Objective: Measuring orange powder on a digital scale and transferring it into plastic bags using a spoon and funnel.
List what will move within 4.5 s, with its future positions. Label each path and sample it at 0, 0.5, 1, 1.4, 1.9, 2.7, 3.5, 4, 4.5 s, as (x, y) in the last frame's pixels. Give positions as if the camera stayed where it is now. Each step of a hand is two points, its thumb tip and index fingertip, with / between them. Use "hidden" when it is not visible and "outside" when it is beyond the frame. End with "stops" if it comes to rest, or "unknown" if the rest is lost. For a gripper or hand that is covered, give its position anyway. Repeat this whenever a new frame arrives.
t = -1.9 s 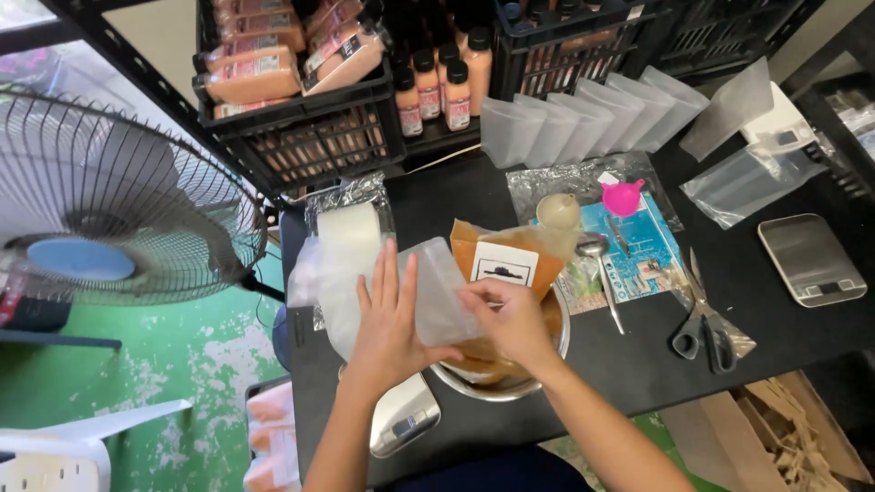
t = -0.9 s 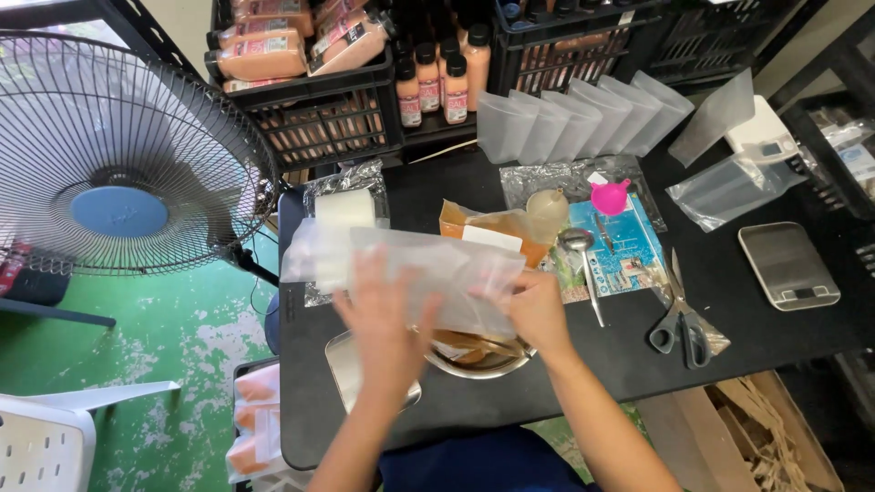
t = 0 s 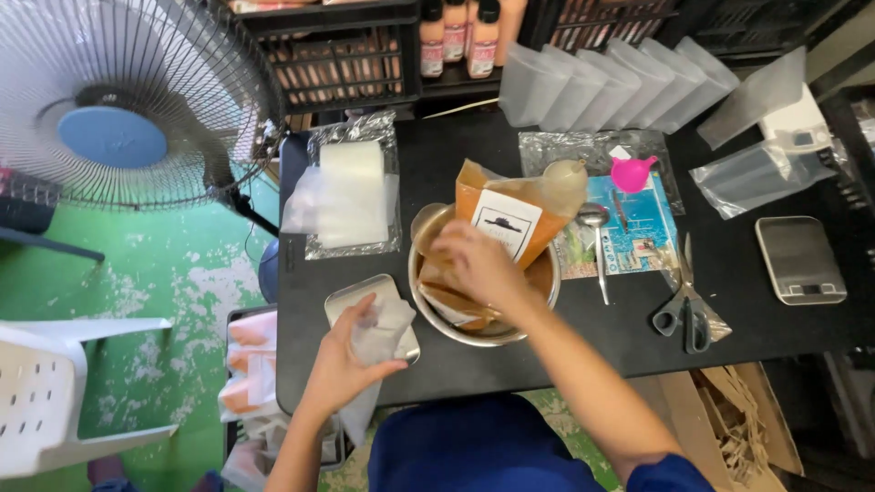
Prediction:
small clear plastic pouch: (376, 348) (386, 332) (380, 317) (385, 334) (370, 358) (373, 367) (382, 363) (377, 365) (368, 364)
large translucent funnel: (435, 230) (429, 228) (316, 252) (306, 290) (288, 350) (335, 332) (339, 326) (358, 323) (390, 331)
long metal spoon: hidden (479, 325) (479, 325) (479, 325) (479, 325) hidden (499, 303) (515, 299) (528, 322)
opened, nearly empty Cajun seasoning bag: (458, 301) (458, 301) (458, 301) (458, 301) (458, 301) (489, 315) (470, 302) stops
left hand: (405, 364)/(372, 295) (415, 358)/(367, 302) (389, 354)/(299, 229) (384, 384)/(304, 245) (349, 431)/(274, 285) (384, 376)/(315, 309) (387, 372)/(321, 302) (394, 376)/(333, 299) (399, 379)/(358, 307)
right hand: (455, 257)/(432, 249) (471, 265)/(465, 261) (457, 306)/(459, 290) (415, 325)/(423, 334) (446, 354)/(436, 350) (526, 300)/(532, 300) (521, 310)/(523, 325) (553, 310)/(553, 310) (604, 338)/(600, 341)

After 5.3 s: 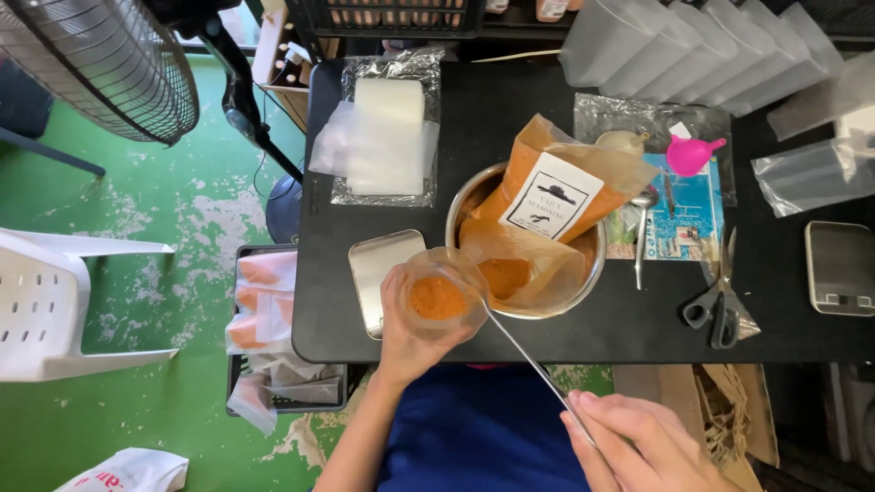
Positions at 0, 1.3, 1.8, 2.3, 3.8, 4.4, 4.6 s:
small clear plastic pouch: (427, 333) (410, 275) stops
large translucent funnel: (440, 291) (385, 257) stops
long metal spoon: (526, 355) (545, 273) (553, 267) (576, 278) (583, 281) (600, 291) (601, 290)
opened, nearly empty Cajun seasoning bag: (522, 271) (522, 271) (517, 262) (537, 252) (549, 263) (554, 263) (546, 256)
left hand: (471, 331)/(401, 269) (418, 336)/(390, 313) (459, 281)/(453, 254) (476, 261)/(474, 241) (523, 259)/(512, 263) (601, 274)/(587, 279) (616, 291)/(599, 292)
right hand: (565, 422)/(570, 397) (544, 276)/(547, 283) (556, 269)/(552, 289) (575, 280)/(571, 291) (589, 300)/(587, 300) (592, 297)/(595, 323) (599, 297)/(595, 316)

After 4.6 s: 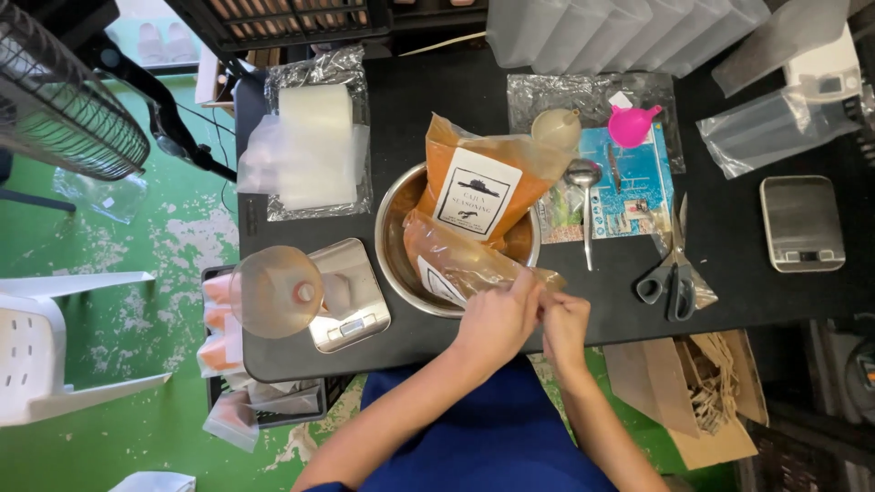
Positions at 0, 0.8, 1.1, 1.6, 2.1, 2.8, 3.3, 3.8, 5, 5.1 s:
small clear plastic pouch: (335, 292) (335, 292) (335, 292) (335, 292) (335, 292) (332, 303) (350, 301) (392, 290) (334, 316) (334, 320)
large translucent funnel: (278, 291) (278, 291) (278, 291) (278, 291) (278, 291) (294, 279) (365, 264) (421, 250) (329, 273) (325, 277)
long metal spoon: (531, 291) (533, 287) (532, 260) (520, 240) (529, 234) (558, 243) (560, 243) (491, 243) (523, 235) (490, 242)
opened, nearly empty Cajun seasoning bag: (465, 264) (471, 255) (467, 248) (454, 249) (454, 249) (454, 249) (454, 249) (454, 249) (454, 249) (446, 247)
left hand: (540, 293)/(527, 294) (449, 240)/(426, 226) (442, 241)/(437, 227) (414, 268)/(416, 260) (259, 343)/(254, 351) (357, 316)/(250, 273) (379, 306)/(325, 240) (411, 303)/(368, 229) (366, 303)/(288, 270) (365, 306)/(283, 269)
right hand: (541, 294)/(535, 315) (585, 300)/(583, 298) (578, 267)/(575, 271) (573, 244)/(570, 247) (581, 241)/(579, 245) (625, 252)/(625, 258) (633, 248)/(632, 253) (558, 229)/(557, 241) (554, 237)/(550, 246) (491, 234)/(502, 248)

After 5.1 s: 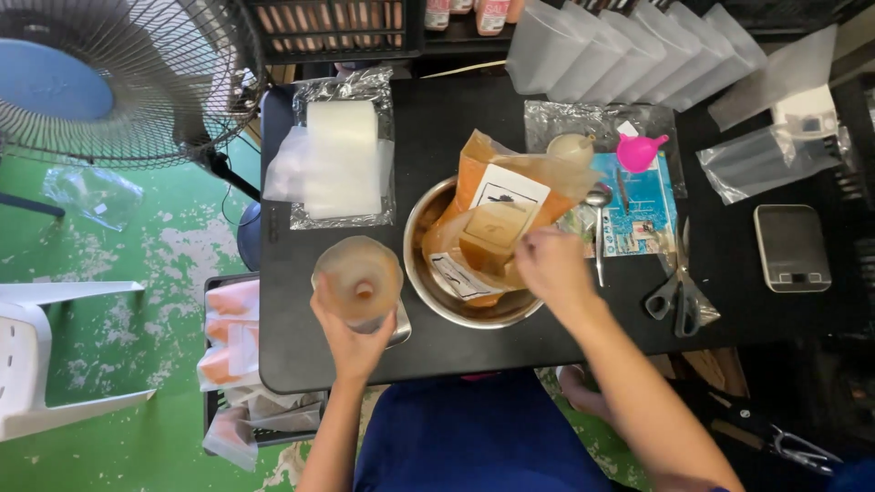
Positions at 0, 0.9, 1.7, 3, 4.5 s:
small clear plastic pouch: (365, 323) (373, 325) (382, 322) (390, 339) (358, 313)
large translucent funnel: (358, 280) (368, 281) (408, 284) (390, 301) (326, 305)
long metal spoon: (520, 249) (544, 263) (579, 282) (430, 368) (651, 285)
opened, nearly empty Cajun seasoning bag: (479, 253) (490, 270) (485, 271) (485, 271) (574, 290)
left hand: (394, 310)/(319, 271) (401, 311)/(325, 276) (411, 327)/(364, 268) (417, 329)/(347, 287) (454, 238)/(450, 222)
right hand: (521, 241)/(530, 255) (544, 244)/(543, 253) (640, 279)/(640, 284) (475, 418)/(484, 412) (642, 279)/(635, 283)

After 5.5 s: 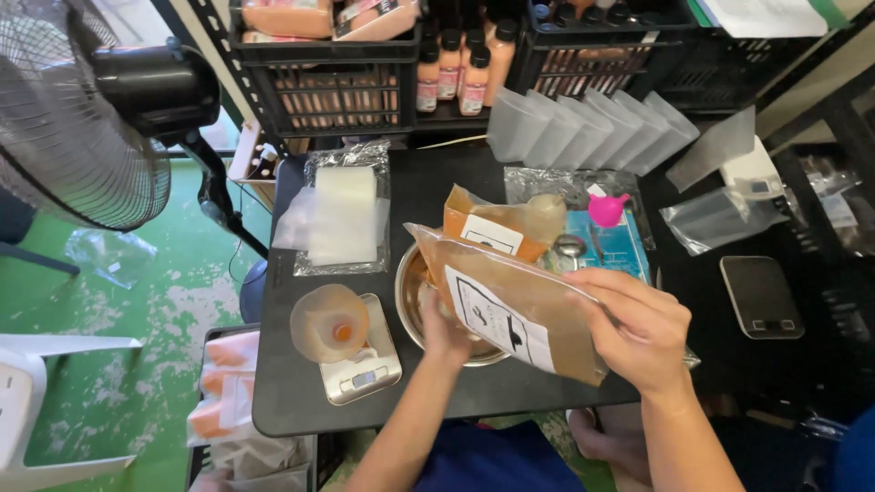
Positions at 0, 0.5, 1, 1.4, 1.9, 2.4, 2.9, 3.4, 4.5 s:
long metal spoon: (588, 301) (581, 299) (532, 298) (535, 311) (579, 285) (565, 303) (542, 321) (597, 320) (569, 272)
opened, nearly empty Cajun seasoning bag: (509, 303) (493, 274) (480, 285) (466, 283) (501, 271) (505, 292) (491, 309) stops
left hand: (432, 275)/(460, 285) (392, 261)/(413, 251) (403, 259)/(438, 249) (400, 257)/(430, 245) (412, 257)/(438, 253) (428, 283)/(431, 279) (474, 298)/(473, 293) (473, 323)/(475, 320) (381, 366)/(285, 328)
right hand: (566, 288)/(570, 293) (591, 299)/(594, 291) (539, 308)/(530, 302) (525, 312)/(538, 319) (551, 284)/(557, 295) (553, 314)/(552, 310) (579, 325)/(582, 325) (637, 330)/(643, 324) (630, 269)/(644, 277)

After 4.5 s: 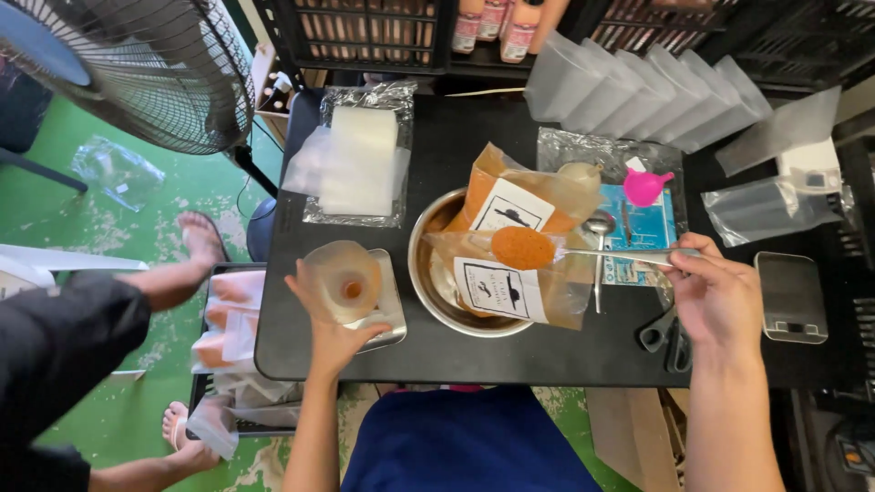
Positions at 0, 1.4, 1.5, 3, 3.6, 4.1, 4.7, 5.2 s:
large translucent funnel: (340, 282) (364, 279) (359, 281) (331, 288) stops
long metal spoon: (602, 253) (408, 334) (403, 332) (563, 286) (602, 285) (595, 301) (588, 301) (629, 296)
opened, nearly empty Cajun seasoning bag: (513, 280) (513, 280) (513, 280) (513, 277) (522, 266) (529, 266) (503, 274) (530, 266)
left hand: (387, 327)/(290, 277) (390, 311)/(332, 256) (389, 314)/(330, 257) (487, 243)/(481, 247) (474, 253)/(461, 263) (467, 251)/(473, 253) (460, 253)/(440, 252) (476, 281)/(467, 250)
right hand: (672, 259)/(688, 270) (441, 364)/(441, 356) (430, 358)/(430, 348) (556, 294)/(559, 299) (584, 291)/(592, 304) (568, 301)/(569, 294) (622, 313)/(628, 306) (679, 315)/(685, 308)

